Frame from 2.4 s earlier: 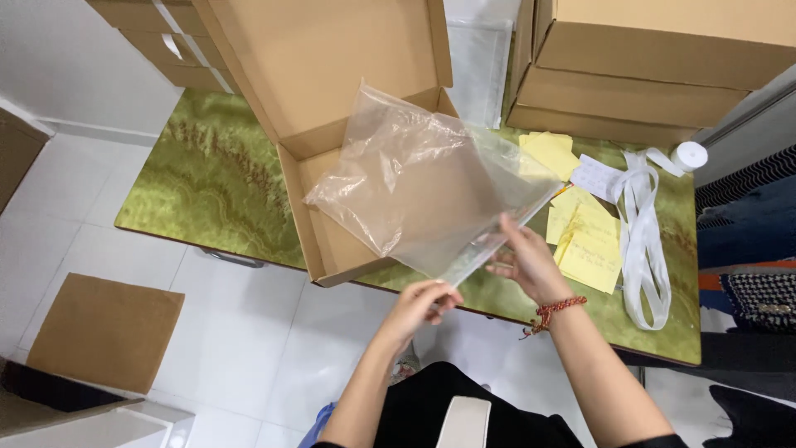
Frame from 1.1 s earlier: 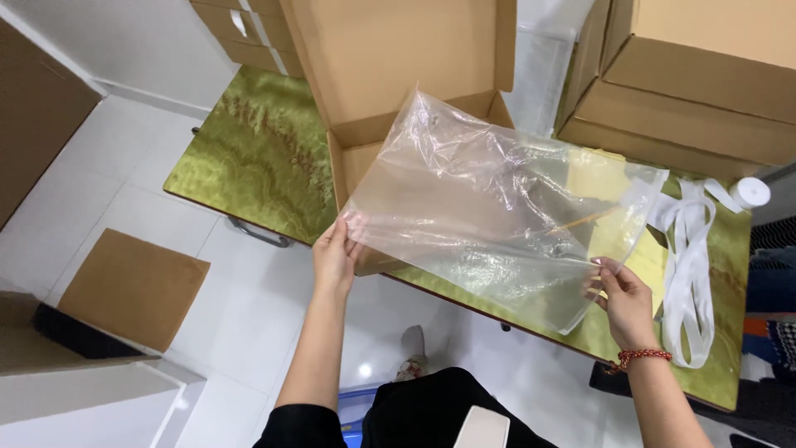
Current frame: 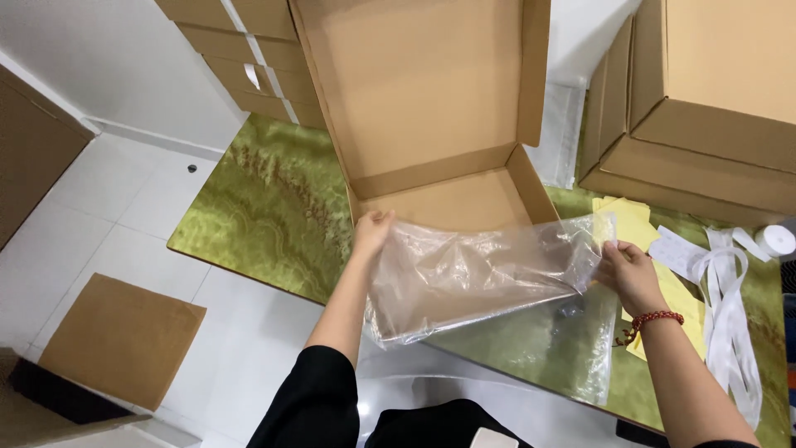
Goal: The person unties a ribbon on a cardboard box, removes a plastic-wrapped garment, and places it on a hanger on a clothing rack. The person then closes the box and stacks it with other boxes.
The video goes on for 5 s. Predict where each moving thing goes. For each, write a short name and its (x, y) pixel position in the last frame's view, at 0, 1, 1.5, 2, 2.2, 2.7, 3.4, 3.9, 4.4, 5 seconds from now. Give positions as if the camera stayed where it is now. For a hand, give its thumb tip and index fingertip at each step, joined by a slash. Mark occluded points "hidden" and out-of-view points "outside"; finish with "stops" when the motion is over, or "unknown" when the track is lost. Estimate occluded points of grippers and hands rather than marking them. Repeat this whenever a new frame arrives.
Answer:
clear plastic bag: (491, 292) (376, 292) (633, 159) outside outside (565, 27) (547, 64) (430, 63) stops
brown cardboard mailer box: (448, 187) (448, 187) (448, 187) (448, 187) (448, 187) (448, 187) (448, 187) (396, 176) (393, 195) (385, 222)
left hand: (393, 211)/(382, 213) (270, 227)/(274, 225) (413, 130)/(417, 132) outside outside (522, 152)/(528, 151) (475, 205)/(483, 204) (343, 273)/(347, 268) (298, 322)/(300, 309) (286, 319)/(296, 304)
right hand: (605, 242)/(607, 250) (526, 233)/(525, 237) (791, 193)/(777, 211) outside (669, 54)/(701, 3) (561, 126)/(579, 80) (512, 178)/(507, 170) (457, 68)/(450, 70) (480, 128)/(482, 115) (513, 228)/(502, 224)

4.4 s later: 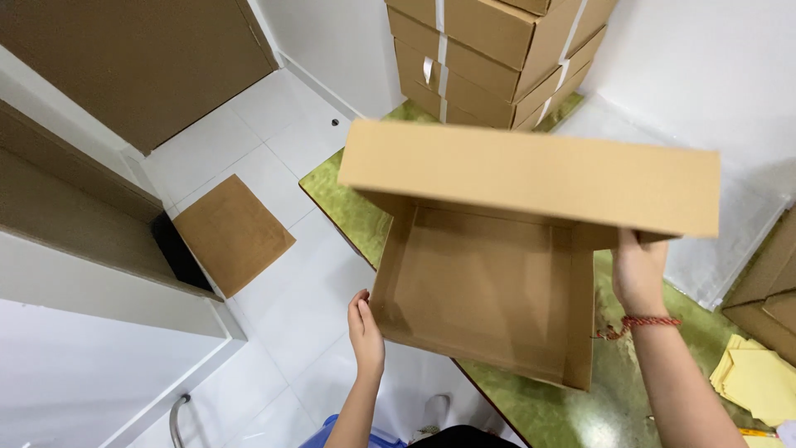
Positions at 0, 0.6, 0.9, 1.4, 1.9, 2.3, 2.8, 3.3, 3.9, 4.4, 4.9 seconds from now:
brown cardboard mailer box: (498, 236) (479, 257) (476, 255) (485, 249) (506, 236) (507, 226) (515, 216) outside outside outside outside
left hand: (360, 303)/(365, 292) (352, 295)/(365, 285) (372, 296)/(370, 282) (351, 250)/(368, 237) (324, 210)/(355, 192) (323, 208)/(355, 186) (382, 236)/(349, 182) (587, 256)/(579, 168) outside outside (612, 204)/(625, 178)
right hand: (622, 210)/(631, 198) (610, 331)/(599, 319) (575, 334)/(574, 338) (642, 281)/(626, 276) (681, 210)/(662, 210) (688, 205)/(648, 195) (661, 234)/(680, 190) outside outside outside (676, 234)/(704, 215)

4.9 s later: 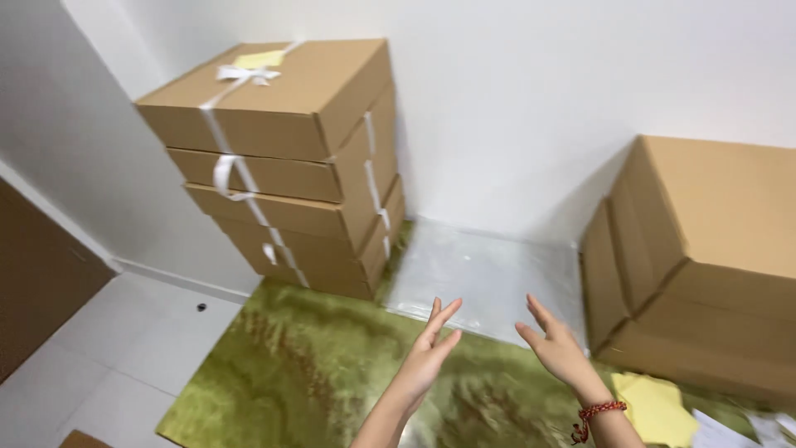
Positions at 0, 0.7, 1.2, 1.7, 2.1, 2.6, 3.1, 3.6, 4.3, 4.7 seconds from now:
brown cardboard mailer box: (267, 87) (267, 87) (259, 88) (273, 114) (238, 271) (251, 389) (272, 393) stops
yellow paper note: (259, 59) (259, 59) (259, 59) (259, 59) (259, 59) (259, 59) (259, 59) (259, 59) (259, 59) (212, 387)
left hand: (460, 331)/(460, 300) (214, 296)/(225, 262) (143, 308)/(160, 273) (67, 317)/(70, 283) (41, 361)/(34, 318) (140, 444)/(127, 426) (193, 434)/(191, 410) (197, 406)/(191, 396) (193, 417)/(183, 402) (226, 410)/(216, 390)
right hand: (520, 324)/(530, 296) (299, 142)/(308, 156) (276, 90)/(304, 128) (328, 171)/(357, 170) (360, 329)/(362, 330) (347, 396)/(352, 399) (355, 389)/(383, 372) (303, 400)/(304, 380) (297, 399)/(299, 385) (252, 389)/(262, 385)

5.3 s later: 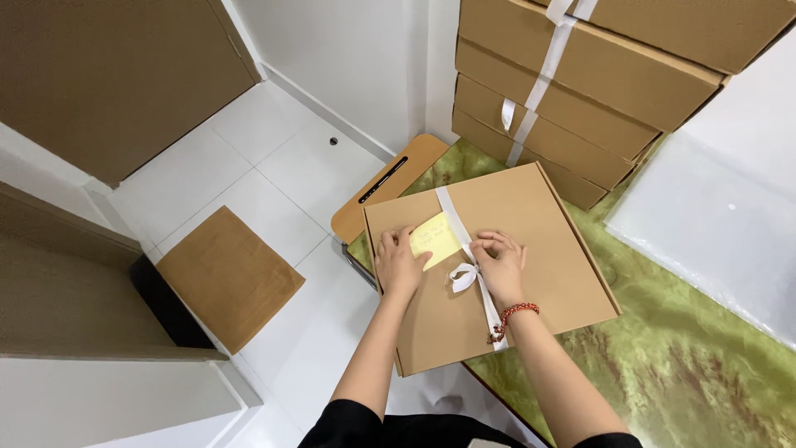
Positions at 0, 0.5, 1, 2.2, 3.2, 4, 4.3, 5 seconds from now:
yellow paper note: (434, 240) (431, 243) (434, 239) outside outside hidden hidden hidden
left hand: (429, 256)/(410, 231) (427, 257)/(407, 232) (418, 246)/(413, 235) outside outside (448, 290)/(439, 266) (456, 277)/(456, 269) (472, 282)/(458, 268)
right hand: (472, 244)/(471, 245) (478, 245)/(476, 243) (493, 258)/(491, 250) outside outside (510, 294)/(513, 276) (500, 280)/(507, 276) (502, 282)/(507, 284)

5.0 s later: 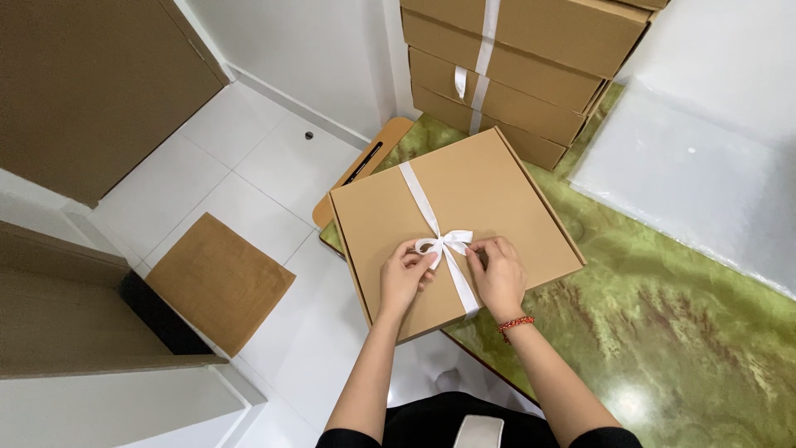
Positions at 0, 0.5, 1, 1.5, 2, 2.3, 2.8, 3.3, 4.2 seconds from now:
brown cardboard mailer box: (450, 230) (450, 230) (450, 230) (450, 230) (450, 230) (450, 230) (449, 229) (441, 224) (688, 279)
white ribbon: (442, 243) (429, 245) (444, 247) (456, 250) (622, 331) (560, 371) (451, 211) (427, 223) (442, 258)
left hand: (437, 254)/(424, 243) (411, 262)/(399, 238) (340, 256)/(334, 239) (441, 208)/(443, 201) (431, 171)/(433, 137) (496, 225)/(508, 186) (471, 251)/(472, 211) (452, 273)/(438, 226) (453, 233)/(438, 212)
right hand: (468, 251)/(473, 253) (486, 246)/(490, 247) (573, 244)/(587, 240) (446, 284)/(453, 275) (770, 292)/(763, 288) (670, 298)/(677, 289) (518, 251)/(514, 285) (511, 239)/(515, 271) (767, 359)/(712, 372)

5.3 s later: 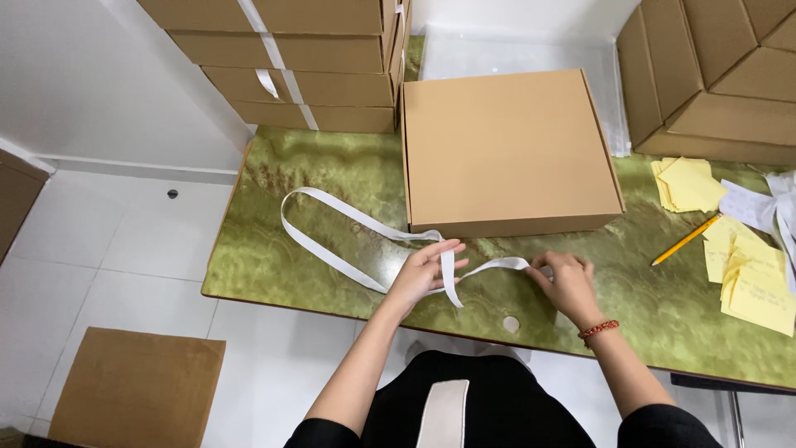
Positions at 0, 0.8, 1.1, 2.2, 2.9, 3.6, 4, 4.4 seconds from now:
white ribbon: (373, 249) (397, 242) (396, 235) (360, 108) (288, 127) (352, 219) (304, 194) (212, 209)
left hand: (444, 264)/(459, 242) (456, 225)/(461, 240) (435, 224)/(432, 236) (343, 62)/(367, 48) (272, 92)/(334, 97) (242, 141)/(318, 152) (59, 138)/(247, 112) outside/(75, 160)
right hand: (526, 272)/(531, 270) (484, 230)/(480, 191) (490, 197)/(485, 187) outside outside (344, 164)/(341, 150) (367, 223)/(362, 216) (310, 247)/(308, 237)

